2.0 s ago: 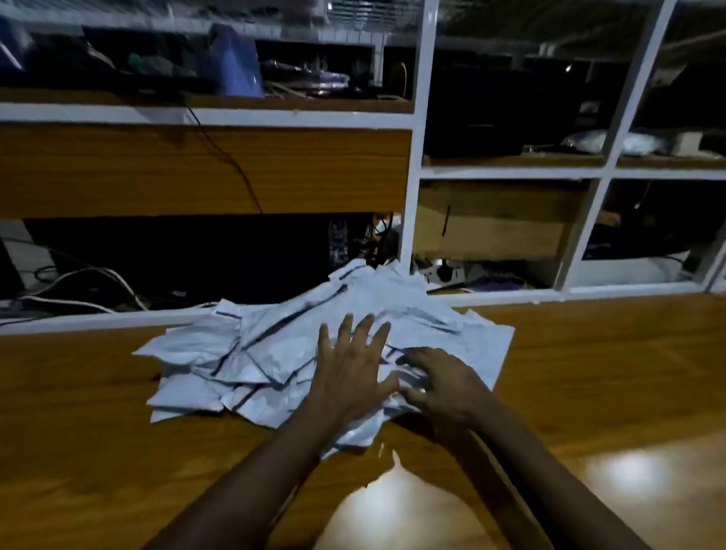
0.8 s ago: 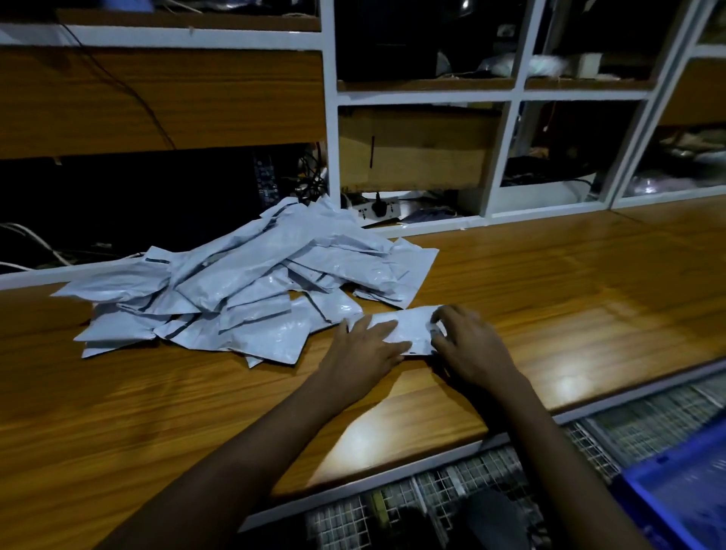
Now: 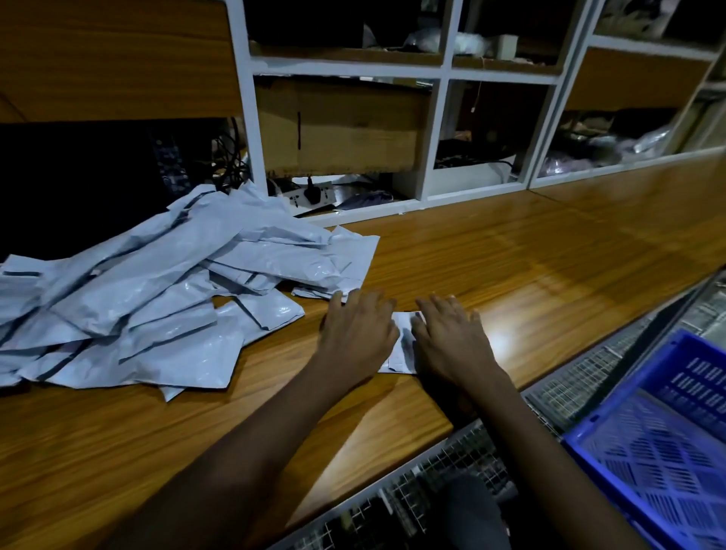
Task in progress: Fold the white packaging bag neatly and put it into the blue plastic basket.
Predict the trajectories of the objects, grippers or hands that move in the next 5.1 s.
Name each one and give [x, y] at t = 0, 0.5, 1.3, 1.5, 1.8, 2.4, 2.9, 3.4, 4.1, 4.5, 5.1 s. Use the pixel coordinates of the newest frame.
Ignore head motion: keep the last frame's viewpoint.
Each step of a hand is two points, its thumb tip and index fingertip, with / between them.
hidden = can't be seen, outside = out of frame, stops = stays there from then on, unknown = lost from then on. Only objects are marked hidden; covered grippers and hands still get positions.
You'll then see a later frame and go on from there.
white packaging bag: [397, 340] [391, 351] [390, 348] [388, 351] stops
left hand: [393, 322]/[388, 306] [396, 335]/[386, 321] [392, 331]/[387, 307] [385, 346]/[384, 309] [384, 345]/[384, 310] [359, 342]/[370, 307] [377, 339]/[369, 320] [370, 342]/[366, 313] [374, 344]/[365, 321] [374, 339]/[377, 307] [386, 371]/[385, 312]
right hand: [412, 324]/[418, 304] [403, 332]/[408, 326] [396, 332]/[400, 307] [391, 346]/[395, 312] [391, 348]/[397, 313] [412, 346]/[406, 314] [390, 335]/[400, 331] [396, 322]/[406, 312] [395, 332]/[412, 338] [409, 324]/[413, 308] [390, 377]/[392, 310]

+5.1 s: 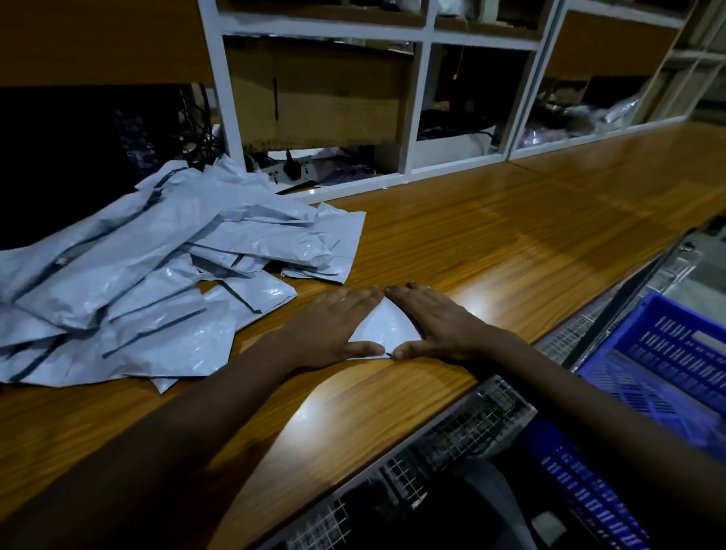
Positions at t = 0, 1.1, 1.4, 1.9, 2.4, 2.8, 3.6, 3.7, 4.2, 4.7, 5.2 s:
white packaging bag: [381, 328] [384, 327] [389, 326] [387, 309] [387, 307] [413, 284] [719, 332] outside [686, 395] [696, 381] [694, 374]
left hand: [387, 347]/[380, 289] [376, 322]/[366, 293] [374, 341]/[365, 302] [379, 364]/[370, 318] [384, 349]/[377, 332] [387, 286]/[388, 281] outside/[720, 292] outside [680, 365]/[674, 365] [684, 355]/[682, 358] [679, 353]/[677, 349]
right hand: [389, 353]/[387, 286] [406, 308]/[417, 287] [442, 303]/[448, 281] [410, 348]/[409, 306] [414, 336]/[411, 328] [438, 281]/[433, 276] outside outside [709, 404]/[715, 405] [702, 407]/[710, 399] [701, 395]/outside

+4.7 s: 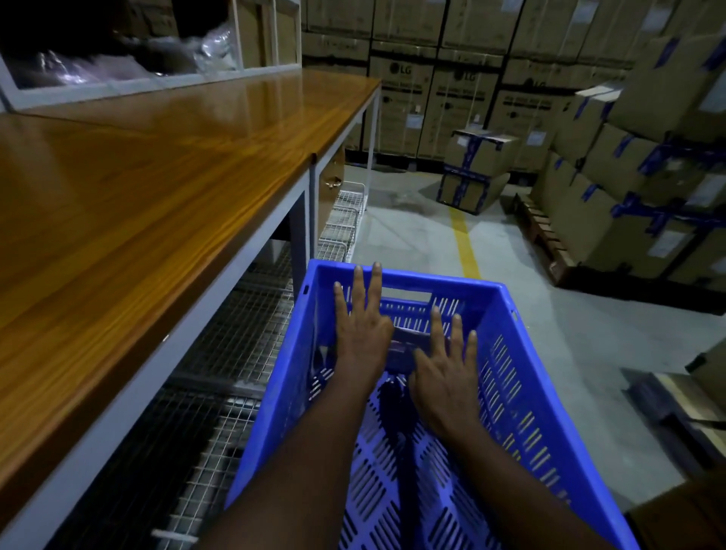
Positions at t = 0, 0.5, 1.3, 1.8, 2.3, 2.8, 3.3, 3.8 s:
right hand: [421, 377]/[422, 363] [414, 367]/[431, 341] [224, 277]/[296, 168] unknown

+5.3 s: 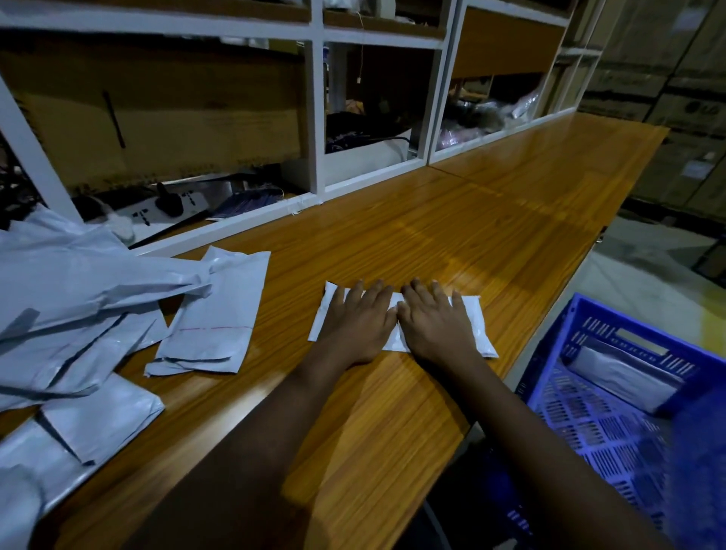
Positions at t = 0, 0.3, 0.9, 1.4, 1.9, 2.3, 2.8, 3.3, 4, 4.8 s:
left hand: [388, 313]/[387, 284] [389, 312]/[387, 282] [391, 319]/[376, 282] [397, 331]/[375, 279] [388, 321]/[368, 272] [398, 298]/[379, 281] [366, 296]/[347, 272] [393, 307]/[385, 280] [386, 302]/[383, 285] [399, 318]/[393, 283]
right hand: [402, 310]/[411, 301] [400, 307]/[413, 295] [401, 321]/[423, 285] [407, 328]/[431, 276] [452, 309]/[471, 285] [407, 306]/[425, 306] [443, 299]/[470, 287] [400, 329]/[415, 284] [417, 302]/[422, 299] [418, 305]/[427, 306]

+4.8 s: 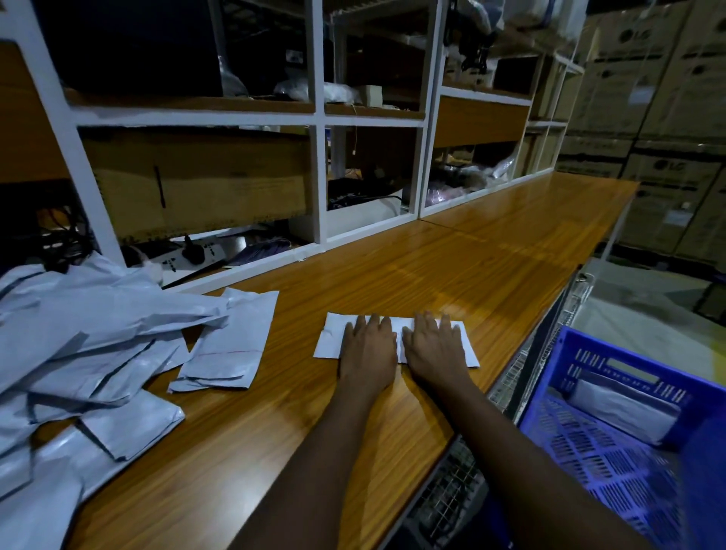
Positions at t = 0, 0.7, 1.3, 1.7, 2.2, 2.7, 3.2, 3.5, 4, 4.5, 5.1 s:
white packaging bag: [396, 340] [399, 336] [404, 335] [402, 334] [443, 308] [632, 359] [629, 407] [620, 405] stops
left hand: [393, 343]/[386, 312] [368, 318]/[348, 296] [383, 341]/[379, 315] [383, 352]/[383, 349] [428, 294]/[424, 290] [597, 313]/[599, 310] [613, 378]/[609, 379] [606, 379]/[601, 383] [603, 389]/[604, 374] [626, 379]/[627, 346] [429, 332]/[424, 299]
right hand: [409, 330]/[420, 335] [432, 326]/[445, 313] [433, 336]/[438, 314] [417, 355]/[420, 347] [457, 311]/[462, 307] [661, 335]/[652, 344] [656, 409]/[661, 416] [648, 419]/[651, 412] [630, 425]/[649, 414] [647, 399]/[670, 384] [474, 313]/[476, 291]

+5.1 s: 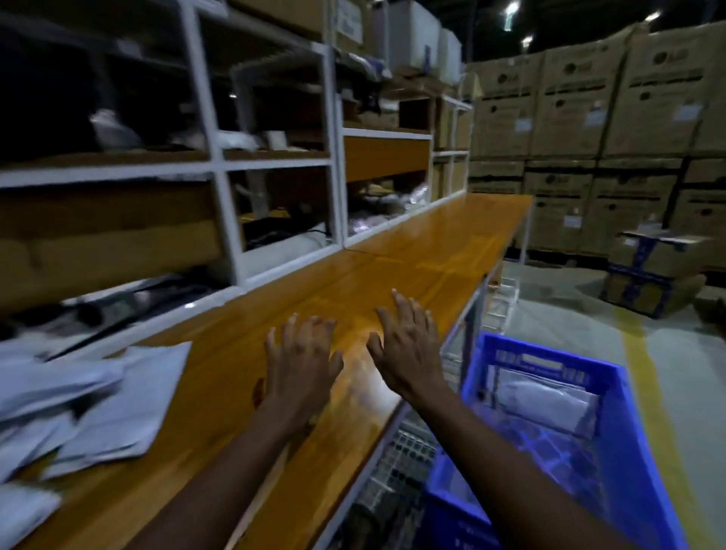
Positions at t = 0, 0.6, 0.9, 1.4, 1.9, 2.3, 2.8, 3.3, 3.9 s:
white packaging bag: [51, 383] [51, 383] [35, 388] [87, 365] [263, 374] [284, 369] [297, 367] [303, 370] [307, 371]
left hand: [336, 359]/[329, 327] [87, 441]/[81, 405] [28, 422]/[28, 390] [5, 401]/[20, 397] [260, 373]/[256, 368] [276, 378]/[277, 349] [267, 368]/[261, 348] [279, 353]/[278, 336] [296, 366]/[295, 337]
right hand: [373, 334]/[377, 313] [136, 417]/[149, 392] [138, 398]/[155, 367] [162, 373]/[176, 342] [300, 365]/[299, 359] [316, 364]/[321, 356] [300, 372]/[316, 361] [307, 358]/[323, 362] [300, 361]/[304, 345]

